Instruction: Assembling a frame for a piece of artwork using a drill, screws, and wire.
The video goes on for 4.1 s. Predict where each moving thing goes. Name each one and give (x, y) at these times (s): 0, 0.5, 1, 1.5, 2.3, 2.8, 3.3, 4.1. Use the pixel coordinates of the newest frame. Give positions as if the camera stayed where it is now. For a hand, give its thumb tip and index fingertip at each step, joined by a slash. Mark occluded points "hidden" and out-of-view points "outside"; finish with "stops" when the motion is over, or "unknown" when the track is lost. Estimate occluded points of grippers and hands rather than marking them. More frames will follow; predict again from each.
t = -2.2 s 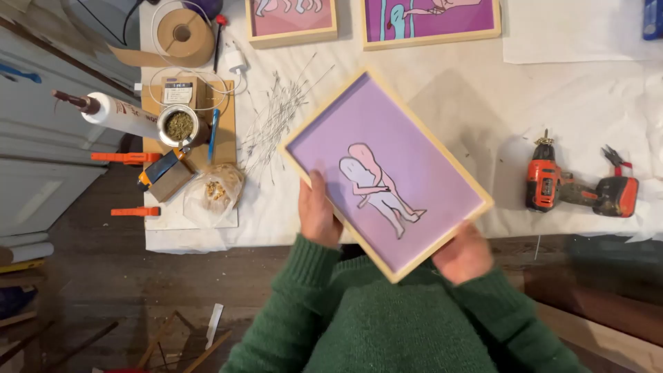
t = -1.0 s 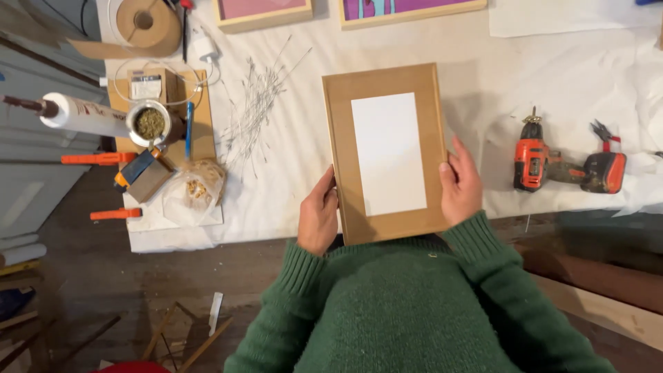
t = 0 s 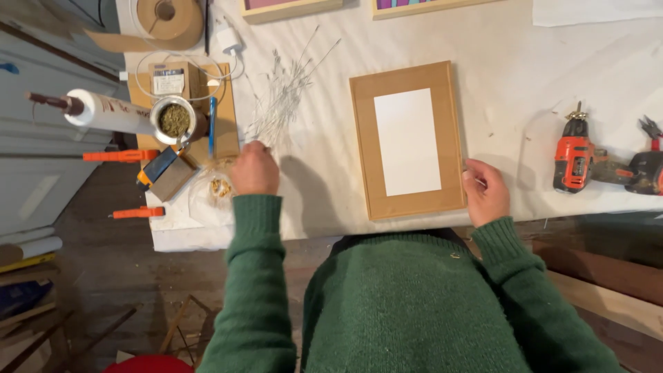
orange and black cordless drill: (573, 161) (573, 161) (573, 161) (570, 162) (575, 208) (522, 231) (488, 233) (485, 203)
thin hanging wire with looped ends: hidden (290, 160) (399, 190) (398, 183) (398, 183) (398, 183) (397, 187) (381, 141)
small brass screw: (491, 135) (491, 135) (491, 135) (493, 135) (488, 165) (437, 195) (416, 208) (400, 173)
left hand: (266, 148)/(262, 151) (237, 138)/(241, 150) (365, 172)/(363, 181) (487, 140)/(486, 137) (476, 170)/(479, 160) (432, 203)/(433, 188) (358, 171)/(358, 157) (351, 152)/(353, 145)
right hand: (467, 175)/(470, 162) (532, 174)/(526, 168) (608, 181)/(608, 145) (593, 181)/(594, 141) (557, 227)/(548, 211) (508, 253)/(495, 230) (477, 254)/(471, 233) (465, 222)/(463, 204)

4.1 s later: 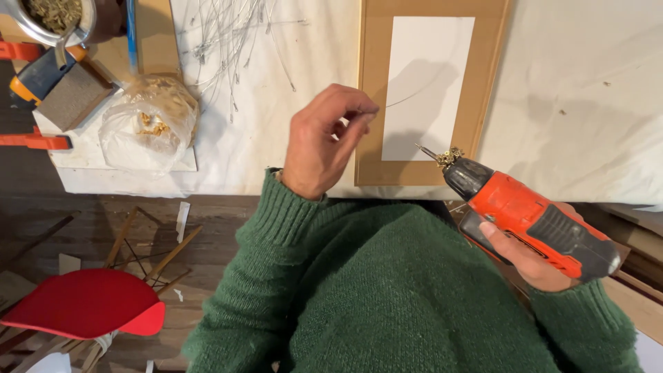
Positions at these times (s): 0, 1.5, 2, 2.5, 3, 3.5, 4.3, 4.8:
orange and black cordless drill: (525, 216) (549, 222) (552, 226) (552, 225) (562, 226) (530, 176) (547, 172) (589, 223)
thin hanging wire with looped ends: (406, 98) (415, 200) (415, 203) (415, 203) (417, 202) (375, 192) hidden hidden
small brass screw: (418, 145) (435, 133) (437, 140) (438, 139) (458, 121) (476, 105) (478, 123) (480, 134)
left hand: (366, 115)/(372, 107) (429, 134)/(442, 121) (431, 142)/(443, 131) (431, 143)/(442, 132) (410, 126)/(417, 109) (373, 127)/(376, 119) (411, 121)/(424, 109) (491, 145)/(495, 128)
right hand: (487, 226)/(491, 204) (499, 227)/(505, 196) (502, 232)/(507, 203) (501, 233)/(505, 202) (508, 229)/(512, 205) (504, 194)/(514, 180) (515, 190)/(526, 179) (540, 234)/(542, 209)

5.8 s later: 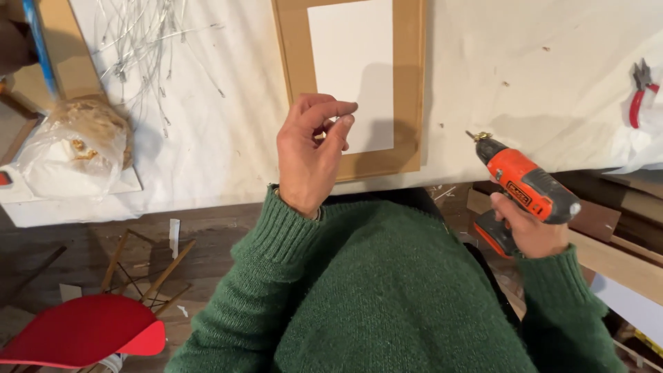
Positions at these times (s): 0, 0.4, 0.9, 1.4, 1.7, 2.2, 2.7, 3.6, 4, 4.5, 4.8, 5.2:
orange and black cordless drill: (522, 180) (498, 172) (549, 193) (501, 169) (502, 168) (535, 184) (500, 166) (565, 232) (559, 233) (550, 231) (568, 220) (573, 232)
small brass screw: (441, 125) (441, 125) (441, 125) (441, 125) (441, 125) (441, 125) (447, 126) (460, 158) (450, 164) (432, 180) (435, 164) (421, 172)
left hand: (348, 119)/(353, 110) (383, 132)/(390, 122) (431, 165)/(430, 146) (405, 157)/(404, 141) (406, 154)/(405, 138) (421, 158)/(419, 144) (410, 154)/(407, 141) (453, 169)/(456, 145) (444, 170)/(450, 157) (426, 186)/(433, 172) (380, 173)/(401, 156) (412, 177)/(403, 143)
right hand: (495, 198)/(498, 185) (477, 192)/(483, 189) (510, 208)/(511, 188) (478, 189)/(485, 189) (479, 188)/(485, 189) (501, 205)/(505, 197) (478, 187)/(486, 187) (520, 253)/(514, 221) (516, 254)/(509, 224) (510, 252)/(505, 228) (520, 246)/(512, 229) (521, 249)/(511, 223)

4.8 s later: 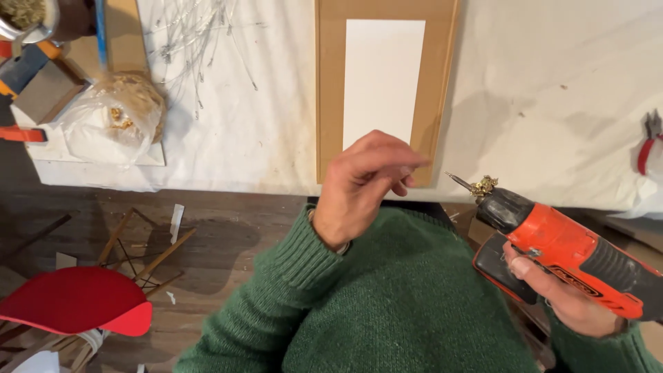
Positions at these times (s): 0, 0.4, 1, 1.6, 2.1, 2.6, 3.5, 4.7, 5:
orange and black cordless drill: (570, 249) (574, 256) (579, 252) (595, 247) (586, 239) (570, 263) (566, 257) (441, 227) (370, 225)
thin hanging wire with looped ends: hidden hidden hidden hidden hidden hidden hidden (390, 139) (360, 155)
small brass screw: (450, 175) (439, 173) (449, 174) (475, 169) (476, 149) (463, 165) (453, 176) (331, 150) (310, 146)
left hand: (398, 174)/(421, 161) (430, 178)/(426, 146) (446, 183)/(443, 167) (476, 181)/(472, 159) (484, 164)/(487, 131) (456, 170)/(451, 147) (450, 185)/(459, 172) (350, 154)/(363, 135) (312, 166)/(314, 152)
right hand: (520, 268)/(514, 251) (522, 267)/(514, 241) (528, 264)/(524, 234) (539, 257)/(539, 223) (581, 218)/(535, 218) (523, 256)/(529, 217) (518, 262)/(512, 227) (439, 235)/(438, 195) (374, 241)/(372, 200)

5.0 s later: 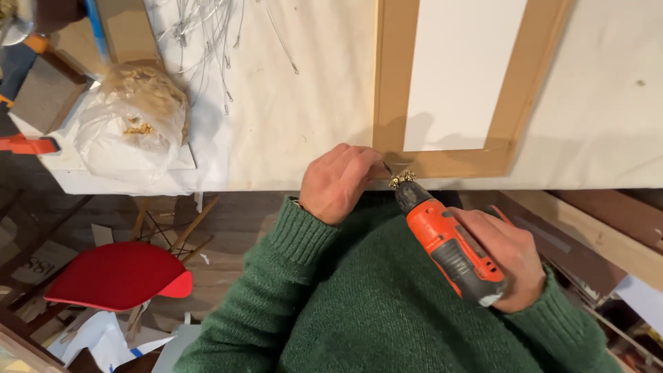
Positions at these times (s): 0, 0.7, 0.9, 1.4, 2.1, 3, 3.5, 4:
orange and black cordless drill: (448, 241) (413, 234) stops
thin hanging wire with looped ends: (435, 159) (440, 147) (439, 143) (441, 141) (438, 138) (443, 117) (439, 115) (442, 129)
small brass screw: (384, 164) (375, 154) (375, 154) (373, 152) (369, 149) hidden hidden hidden
left hand: (371, 171)/(377, 157) (373, 158)/(352, 150) (373, 158)/(351, 149) (370, 156)/(351, 150) (370, 155)/(357, 142) (372, 152)/(359, 124) (370, 147)/(357, 121) (366, 149)/(356, 122)
right hand: (451, 259)/(449, 213) (426, 239)/(424, 201) (422, 241)/(422, 202) (423, 241)/(419, 200) (416, 240)/(415, 200) (422, 242)/(421, 202) stops

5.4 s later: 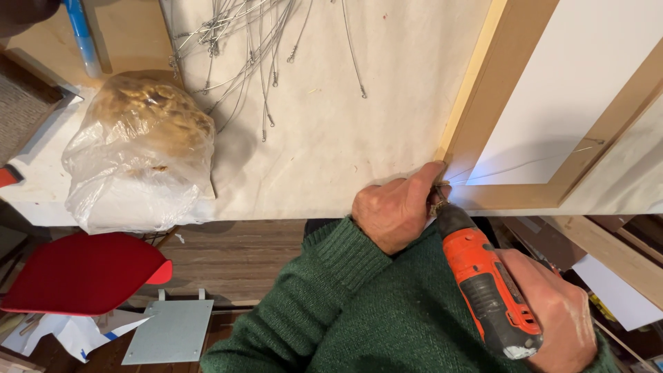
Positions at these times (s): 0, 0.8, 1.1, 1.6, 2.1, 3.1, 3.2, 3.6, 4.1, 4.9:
orange and black cordless drill: (482, 278) (642, 284) outside outside outside outside outside outside (646, 267) (635, 266)
thin hanging wire with looped ends: (523, 164) (554, 157) (554, 157) (554, 157) (554, 157) (554, 157) (554, 157) (493, 189) (519, 169) (533, 181)
small brass screw: hidden outside outside outside outside outside outside (612, 193) (594, 183) (586, 183)
left hand: (440, 187)/(435, 159) (466, 201)/(447, 155) (525, 187)/(526, 163) outside outside outside outside (618, 165)/(613, 159) (598, 188)/(613, 177) (625, 201)/(636, 195)
right hand: (493, 288)/(494, 249) (601, 301)/(628, 277) outside outside outside outside outside (647, 287)/(654, 260) (617, 275)/(624, 257) (607, 277)/(616, 260)

